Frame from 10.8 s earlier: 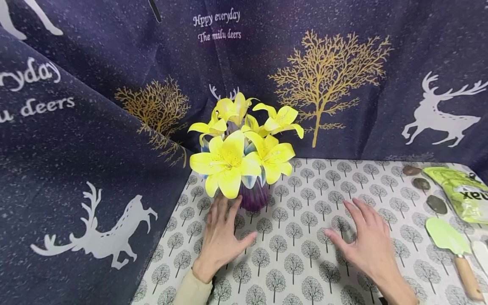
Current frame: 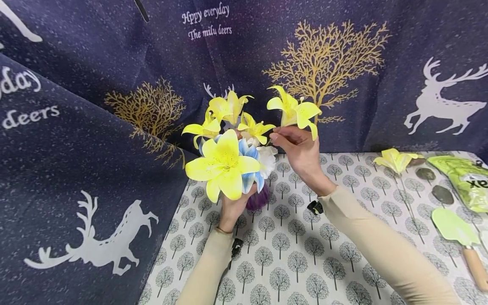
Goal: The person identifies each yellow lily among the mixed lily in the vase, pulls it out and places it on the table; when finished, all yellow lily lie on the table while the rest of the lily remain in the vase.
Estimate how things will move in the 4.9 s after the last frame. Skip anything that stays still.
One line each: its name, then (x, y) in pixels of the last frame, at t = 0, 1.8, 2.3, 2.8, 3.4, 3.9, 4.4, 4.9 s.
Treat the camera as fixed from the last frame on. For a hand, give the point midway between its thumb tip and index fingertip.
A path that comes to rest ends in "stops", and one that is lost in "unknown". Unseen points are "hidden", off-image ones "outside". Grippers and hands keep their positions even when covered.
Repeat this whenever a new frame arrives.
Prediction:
yellow lily: (294, 111) (383, 81) (438, 69) (474, 67) (386, 112) (367, 143) (363, 155) (363, 156)
right hand: (272, 133) (338, 105) (377, 96) (417, 102) (377, 141) (366, 164) (364, 173) (364, 173)

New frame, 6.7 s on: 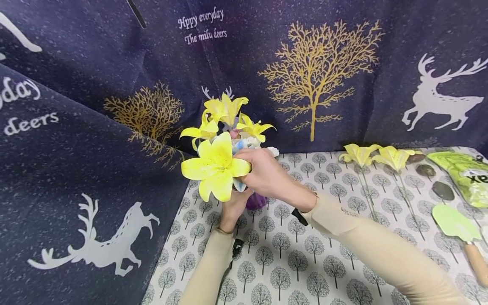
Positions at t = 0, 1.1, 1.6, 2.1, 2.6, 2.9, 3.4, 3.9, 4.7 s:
yellow lily: (216, 168) (209, 169) (216, 160) (232, 147) (270, 123) (315, 105) (418, 75) outside (375, 108)
right hand: (231, 172) (227, 173) (232, 163) (244, 150) (267, 135) (289, 120) (349, 97) (419, 87) (359, 134)

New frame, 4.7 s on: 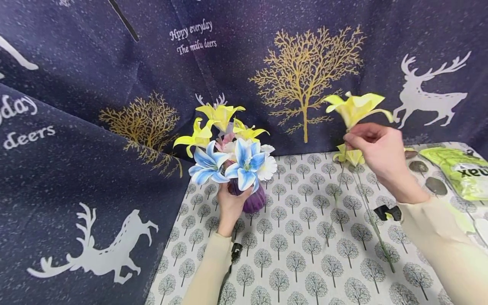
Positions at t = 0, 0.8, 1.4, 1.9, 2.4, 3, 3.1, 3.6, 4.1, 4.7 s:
yellow lily: (356, 108) (321, 149) (320, 156) (316, 154) stops
right hand: (346, 134) (325, 165) (326, 172) (328, 170) (325, 157) (287, 148) (282, 148) (261, 147) (249, 150) (246, 144)

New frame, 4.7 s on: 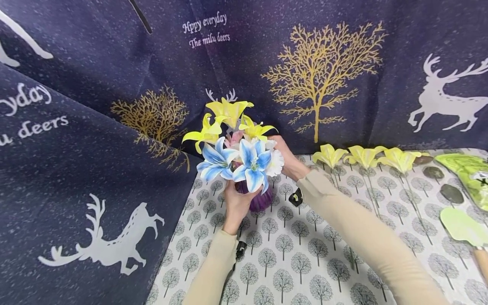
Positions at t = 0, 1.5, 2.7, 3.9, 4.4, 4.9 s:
yellow lily: (256, 130) (308, 105) (338, 100) (303, 154) (301, 160) (302, 162)
right hand: (257, 142) (283, 120) (319, 124) (304, 169) (302, 175) (303, 177)

